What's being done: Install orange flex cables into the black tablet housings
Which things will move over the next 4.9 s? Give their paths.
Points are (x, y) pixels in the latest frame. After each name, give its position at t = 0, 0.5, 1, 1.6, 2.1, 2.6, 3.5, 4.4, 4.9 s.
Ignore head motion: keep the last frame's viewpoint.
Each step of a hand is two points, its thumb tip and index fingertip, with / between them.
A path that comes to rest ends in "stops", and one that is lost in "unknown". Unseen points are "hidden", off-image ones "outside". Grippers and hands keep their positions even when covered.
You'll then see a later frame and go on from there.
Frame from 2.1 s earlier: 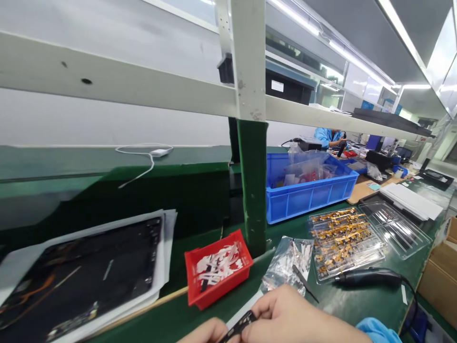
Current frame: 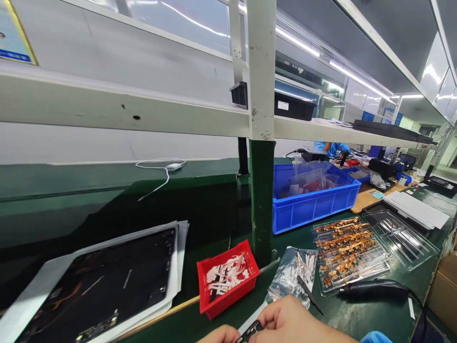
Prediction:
black tablet housing with orange flex cable: (249, 334) (245, 333) outside outside (250, 334) (272, 339) (256, 336) (247, 299) (242, 300)
right hand: outside outside (287, 313)/(243, 330) outside/(252, 332) (275, 332)/(276, 316) (305, 305)/(291, 298) (298, 299)/(290, 293) (283, 312)/(276, 301) (284, 313)/(272, 305)

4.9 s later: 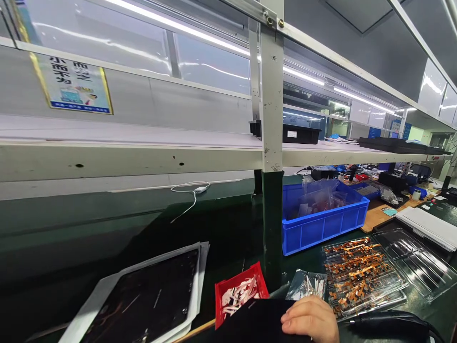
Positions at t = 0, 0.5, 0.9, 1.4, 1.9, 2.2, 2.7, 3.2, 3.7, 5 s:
black tablet housing with orange flex cable: (253, 325) outside outside outside outside outside outside outside outside outside
right hand: (292, 342)/(281, 332) (285, 340)/(281, 320) (285, 338)/(282, 310) (302, 307)/(307, 285) (287, 333)/(292, 317) outside outside outside outside outside

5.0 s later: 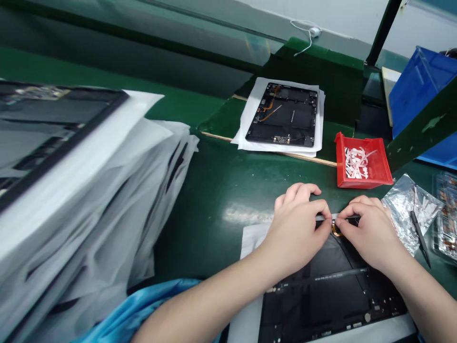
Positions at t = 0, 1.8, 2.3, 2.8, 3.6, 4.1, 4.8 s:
black tablet housing with orange flex cable: (332, 286) (366, 251) stops
clear tray of orange flex cables: (447, 217) (439, 212) (430, 208) (425, 207) (427, 207) (427, 207) (422, 207)
right hand: (342, 220)/(340, 225) outside outside outside outside outside outside

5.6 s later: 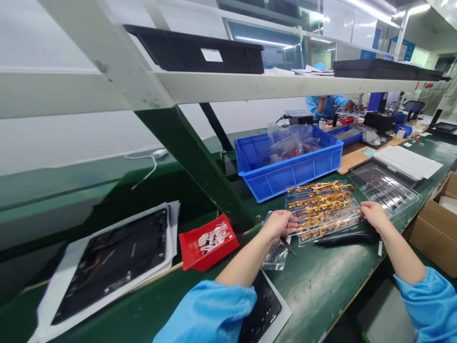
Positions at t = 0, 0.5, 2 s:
left hand: (296, 209)/(296, 211) (294, 210)/(294, 212) (289, 209)/(284, 204)
right hand: (358, 206)/(360, 204) (347, 192)/(349, 187) (346, 188)/(347, 184)

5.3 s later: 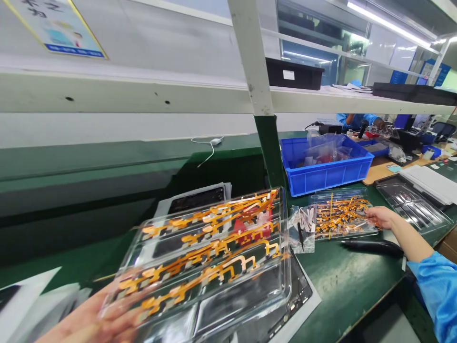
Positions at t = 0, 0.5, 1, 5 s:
clear tray of orange flex cables: hidden hidden (313, 235) (352, 145)
clear tray of orange flex cables: (344, 215) (357, 210) (391, 198) hidden
right hand: (364, 208)/(362, 210) (379, 205)/(376, 206) (420, 200)/(415, 201) unknown

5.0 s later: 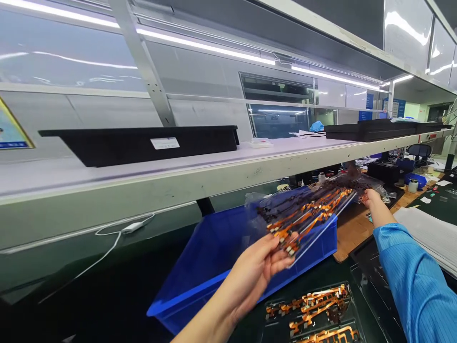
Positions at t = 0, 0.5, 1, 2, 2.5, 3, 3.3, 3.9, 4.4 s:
clear tray of orange flex cables: (303, 217) hidden hidden outside outside outside outside outside outside

